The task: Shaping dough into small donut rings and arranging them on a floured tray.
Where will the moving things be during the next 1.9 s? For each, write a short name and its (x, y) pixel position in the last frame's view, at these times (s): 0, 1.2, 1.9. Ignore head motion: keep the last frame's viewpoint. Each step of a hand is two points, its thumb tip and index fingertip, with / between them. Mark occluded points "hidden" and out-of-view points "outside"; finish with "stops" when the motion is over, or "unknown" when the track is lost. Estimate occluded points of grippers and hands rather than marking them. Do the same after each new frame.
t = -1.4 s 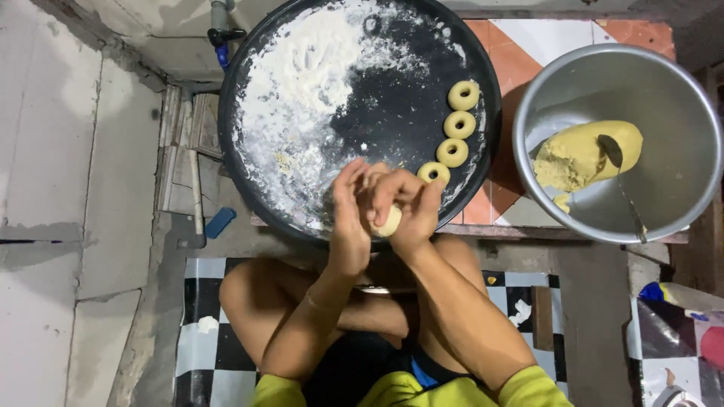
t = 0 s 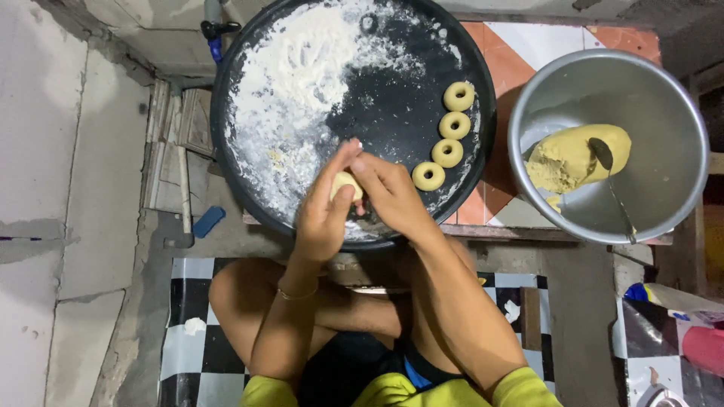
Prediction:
left hand: (347, 187)/(347, 145) (355, 199)/(362, 206) (354, 208)/(351, 219)
right hand: (352, 161)/(351, 195) (347, 179)/(372, 206) (339, 189)/(359, 216)

